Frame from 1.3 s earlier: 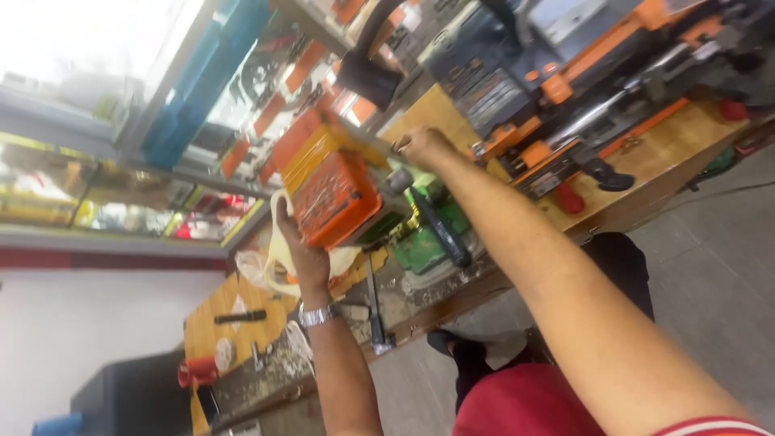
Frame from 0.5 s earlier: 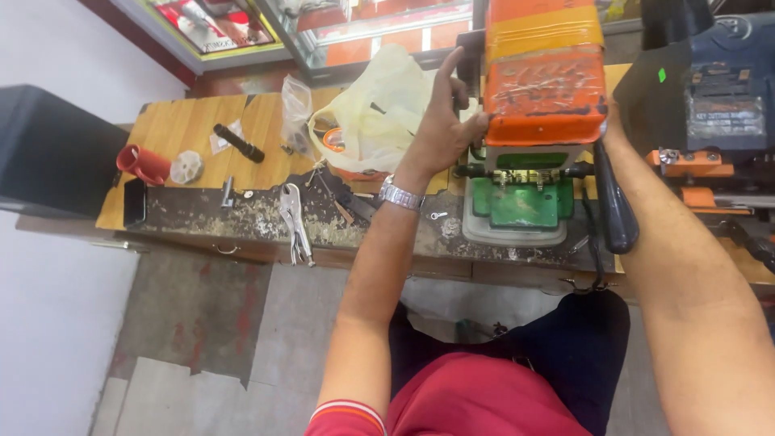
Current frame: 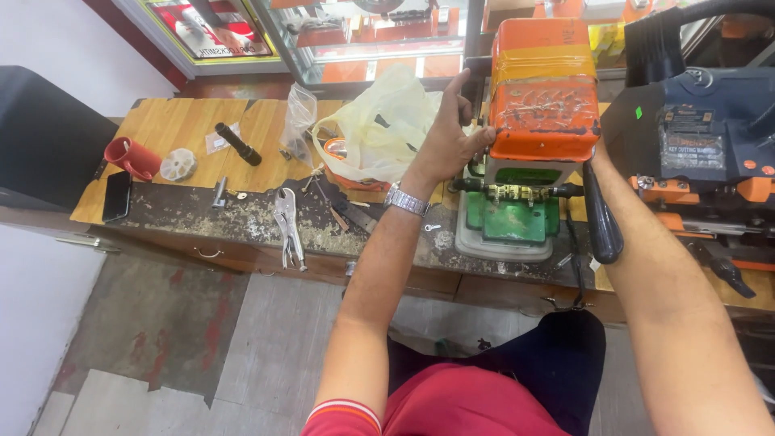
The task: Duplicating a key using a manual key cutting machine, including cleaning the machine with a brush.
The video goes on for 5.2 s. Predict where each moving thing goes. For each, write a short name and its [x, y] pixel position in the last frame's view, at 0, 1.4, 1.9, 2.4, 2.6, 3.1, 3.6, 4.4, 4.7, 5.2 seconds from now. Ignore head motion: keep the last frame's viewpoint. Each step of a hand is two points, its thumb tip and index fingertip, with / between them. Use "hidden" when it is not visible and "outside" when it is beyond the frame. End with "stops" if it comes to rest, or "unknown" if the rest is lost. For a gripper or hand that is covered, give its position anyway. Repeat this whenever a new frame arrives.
left hand: [494, 130]/[467, 72] [493, 130]/[470, 69] [487, 130]/[465, 70] [486, 130]/[464, 70] [487, 130]/[470, 77] [491, 131]/[470, 110] [488, 132]/[470, 112] [490, 134]/[472, 109] [489, 133]/[472, 107] [490, 136]/[478, 101]
right hand: [570, 103]/[567, 98] [568, 378]/[572, 359] stops

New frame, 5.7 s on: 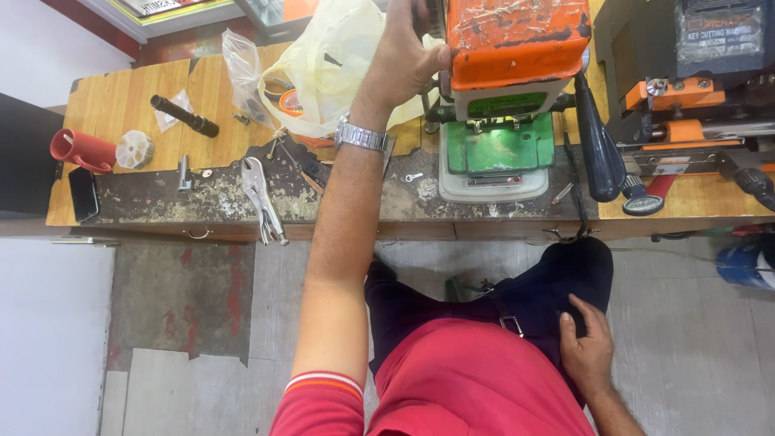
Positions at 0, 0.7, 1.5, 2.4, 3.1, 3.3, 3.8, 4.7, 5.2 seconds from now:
left hand: [446, 61]/outside [447, 63]/outside [444, 58]/outside [447, 57]/[437, 27] [446, 61]/[441, 14] [445, 60]/outside [447, 63]/outside [443, 59]/[433, 5] [445, 59]/[426, 34]

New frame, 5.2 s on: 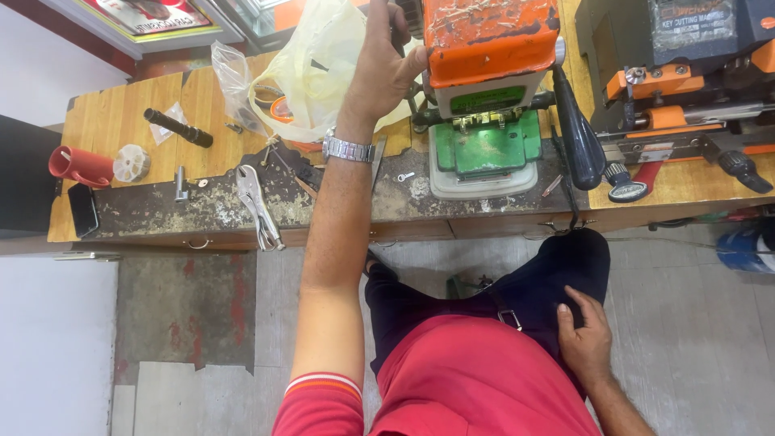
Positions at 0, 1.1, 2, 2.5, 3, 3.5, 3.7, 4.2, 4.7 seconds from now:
left hand: [424, 59]/[406, 36] [411, 59]/outside [410, 57]/outside [413, 57]/outside [420, 56]/[410, 34] [423, 59]/[413, 44] [423, 60]/[413, 45] [422, 58]/[409, 48] [420, 59]/[408, 51]

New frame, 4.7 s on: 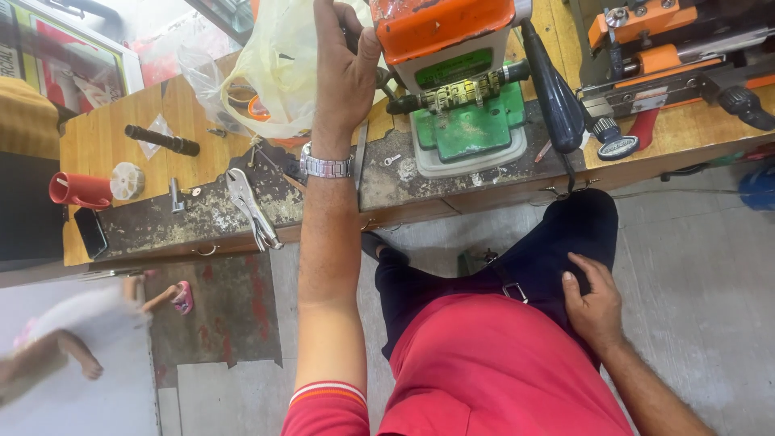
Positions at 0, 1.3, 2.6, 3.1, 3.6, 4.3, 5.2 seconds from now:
left hand: [368, 36]/[360, 28] [368, 36]/[361, 24] [366, 39]/outside [369, 38]/[360, 32] [369, 40]/[362, 39] [369, 39]/[367, 37] [371, 41]/[374, 25]

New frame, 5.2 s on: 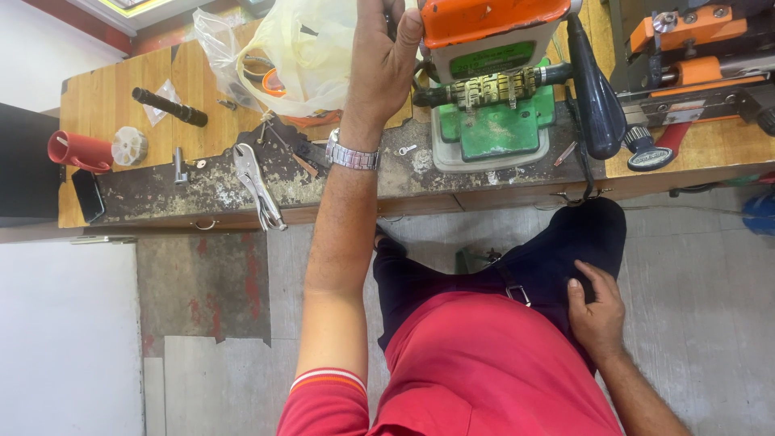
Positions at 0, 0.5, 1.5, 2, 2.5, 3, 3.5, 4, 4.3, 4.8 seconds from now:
left hand: [412, 22]/[412, 6] [412, 23]/[411, 11] [415, 20]/[407, 17] [415, 20]/[406, 14] [414, 17]/outside [420, 20]/outside [420, 19]/outside [427, 16]/outside [428, 15]/outside [425, 17]/outside

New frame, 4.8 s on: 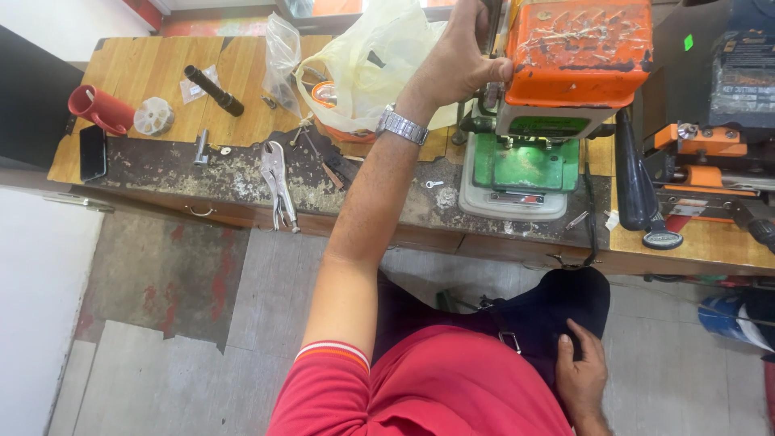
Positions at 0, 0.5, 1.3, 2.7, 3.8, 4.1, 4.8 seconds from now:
green sliding key clamp carriage: [526, 162] [527, 163] [527, 166] [525, 172] [515, 183] stops
left hand: [507, 77]/[494, 27] [508, 72]/outside [504, 69]/outside [502, 82]/[477, 14] [460, 79]/[457, 27] [459, 91]/[449, 42] [487, 100]/[461, 41]
right hand: [566, 338]/[570, 322] [567, 338]/[570, 321] [566, 338]/[569, 322] [566, 339]/[569, 323] [614, 91]/[597, 86] [565, 73]/[550, 71] [592, 65]/[583, 60]

